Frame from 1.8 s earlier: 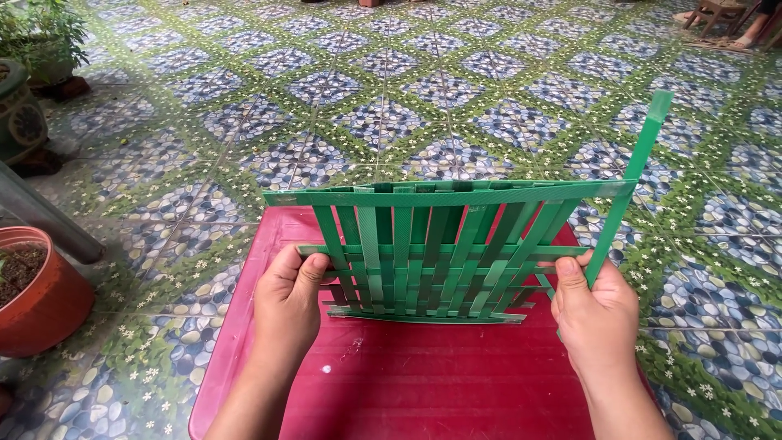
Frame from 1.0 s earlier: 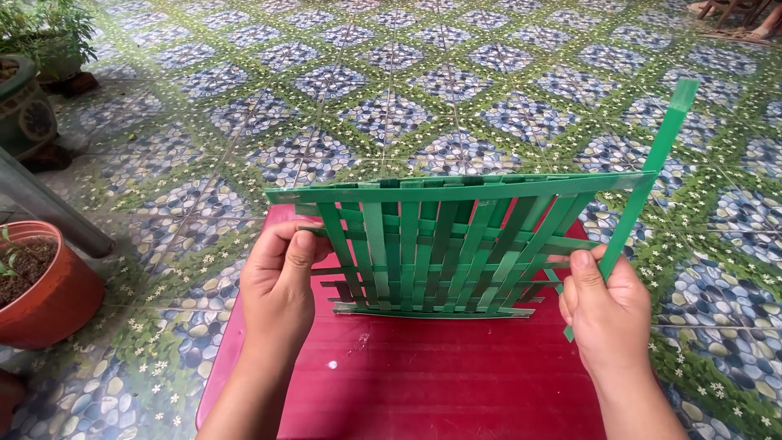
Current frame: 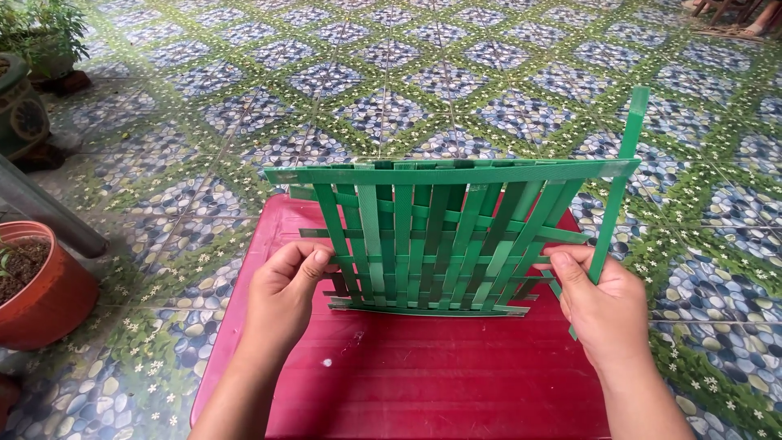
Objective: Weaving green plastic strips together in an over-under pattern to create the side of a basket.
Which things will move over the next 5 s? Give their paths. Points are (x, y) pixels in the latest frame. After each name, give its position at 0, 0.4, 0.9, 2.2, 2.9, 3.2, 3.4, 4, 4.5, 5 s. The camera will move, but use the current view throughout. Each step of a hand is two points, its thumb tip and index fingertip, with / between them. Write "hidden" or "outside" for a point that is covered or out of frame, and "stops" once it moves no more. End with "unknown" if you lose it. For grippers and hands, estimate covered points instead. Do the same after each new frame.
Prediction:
loose green plastic strip: (612, 210) (604, 213) (598, 218) (650, 202) (648, 202) (650, 200) (655, 198) (649, 202) (628, 203) (631, 205)
left hand: (322, 253)/(331, 260) (324, 251)/(331, 265) (327, 253)/(332, 267) (311, 239)/(320, 248) (317, 242)/(324, 256) (307, 238)/(314, 235) (310, 240)/(313, 255) (316, 246)/(319, 251) (319, 245)/(325, 264) (317, 251)/(323, 261)
right hand: (561, 255)/(550, 256) (557, 256)/(549, 261) (555, 260)/(545, 262) (567, 251)/(569, 267) (566, 251)/(570, 266) (568, 250)/(575, 272) (572, 249)/(585, 275) (567, 252)/(560, 251) (562, 253)/(554, 260) (566, 256)/(555, 257)

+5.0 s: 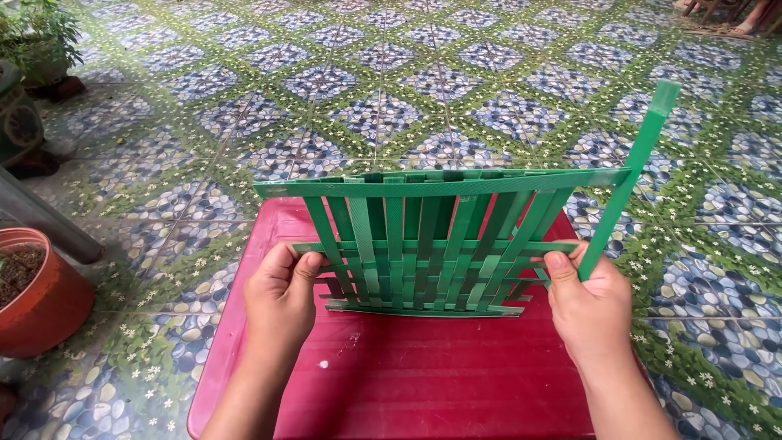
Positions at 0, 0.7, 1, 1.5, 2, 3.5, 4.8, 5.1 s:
woven green plastic panel: (431, 253) (429, 255) (430, 253) (429, 255) (430, 251) (431, 250) (398, 293) (398, 292)
loose green plastic strip: (618, 203) (617, 203) (624, 199) (635, 202) (647, 196) (670, 197) (493, 284) (499, 288)
left hand: (310, 252)/(317, 262) (305, 260)/(313, 265) (313, 251)/(320, 263) (314, 254)/(317, 243) (308, 243)/(318, 245) (330, 248)/(327, 231) (307, 339)/(325, 331) (303, 344)/(314, 330)
right hand: (556, 254)/(545, 255) (555, 254)/(544, 259) (555, 253)/(548, 258) (556, 251)/(549, 242) (563, 246)/(553, 240) (575, 230)/(567, 226) (512, 317)/(501, 316) (502, 324)/(495, 324)

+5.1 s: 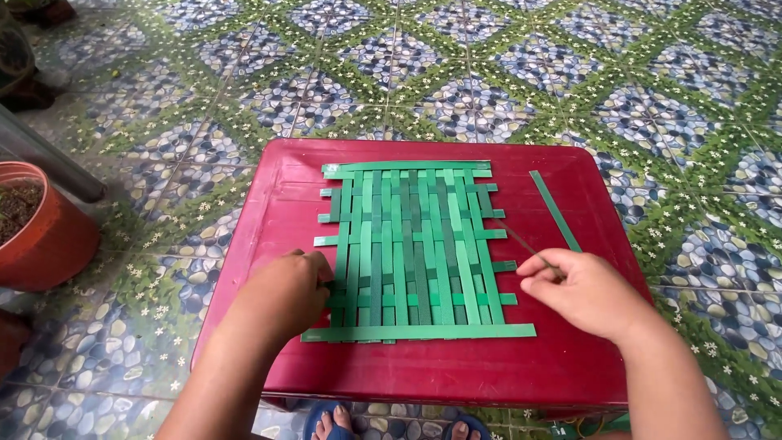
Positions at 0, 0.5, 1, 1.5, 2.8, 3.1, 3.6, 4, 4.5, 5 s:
loose green plastic strip: (525, 246) (478, 243) (459, 252) (458, 251) (488, 242) (479, 255) (478, 255) (477, 258) (471, 266) (468, 279)
left hand: (310, 293)/(322, 279) (314, 295)/(316, 279) (317, 271)/(306, 277) (338, 299)/(321, 298) (323, 291)/(344, 273) (329, 293)/(340, 275) (329, 289)/(340, 275) (330, 290)/(339, 278) (326, 288)/(335, 282) (315, 328)/(324, 293)
right hand: (526, 284)/(517, 283) (494, 298)/(502, 277) (475, 316)/(485, 272) (476, 317)/(482, 272) (521, 292)/(512, 288) (517, 301)/(508, 295) (515, 303)/(507, 296) (516, 300)/(510, 304) (514, 304)/(510, 315) (504, 348)/(508, 317)

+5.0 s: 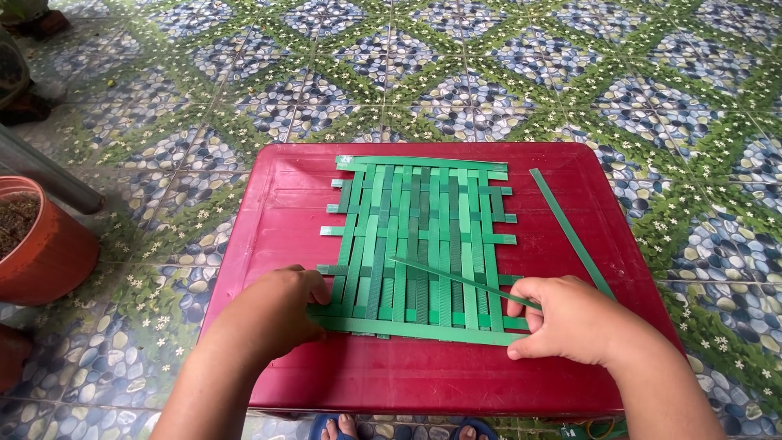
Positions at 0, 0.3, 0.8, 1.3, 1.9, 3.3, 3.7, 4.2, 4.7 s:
loose green plastic strip: (472, 284) (471, 286) (469, 266) (475, 265) (517, 233) (498, 250) (495, 251) (503, 242) (514, 225)
left hand: (315, 339)/(324, 301) (316, 341)/(323, 305) (335, 310)/(326, 294) (355, 286)/(350, 271) (359, 290)/(352, 274) (391, 329)/(388, 298) stops
right hand: (512, 355)/(515, 323) (512, 355)/(518, 331) (520, 288)/(510, 305) (528, 277)/(520, 292) (567, 249)/(560, 276) (539, 257)/(558, 295) (537, 258)/(562, 296) (544, 252)/(555, 290) (557, 241)/(559, 277)

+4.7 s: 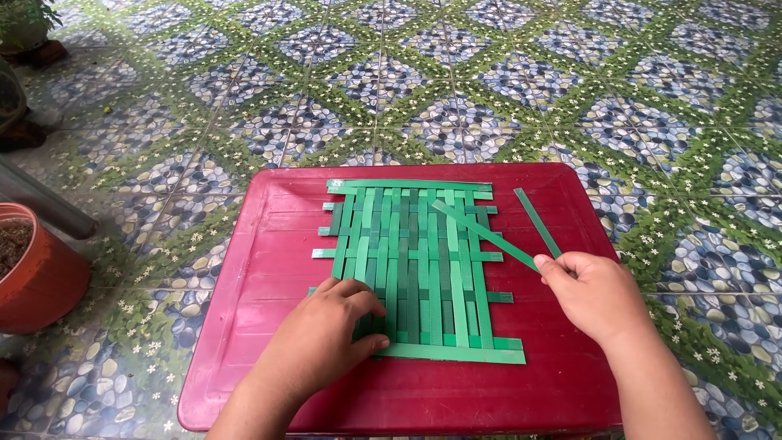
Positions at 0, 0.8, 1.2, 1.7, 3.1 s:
woven green plastic panel: (411, 265) (411, 265) (411, 265) (411, 265) (346, 285)
loose green plastic strip: (501, 242) (531, 209) (530, 211) (522, 220) (506, 239)
left hand: (384, 346)/(381, 318) (385, 346)/(381, 318) (384, 346)/(380, 318) (385, 345)/(381, 319) (272, 323)/(291, 333)
right hand: (542, 257)/(546, 292) (565, 248)/(553, 266) (572, 262)/(551, 263) (556, 262)/(548, 279) (533, 275)/(528, 286)

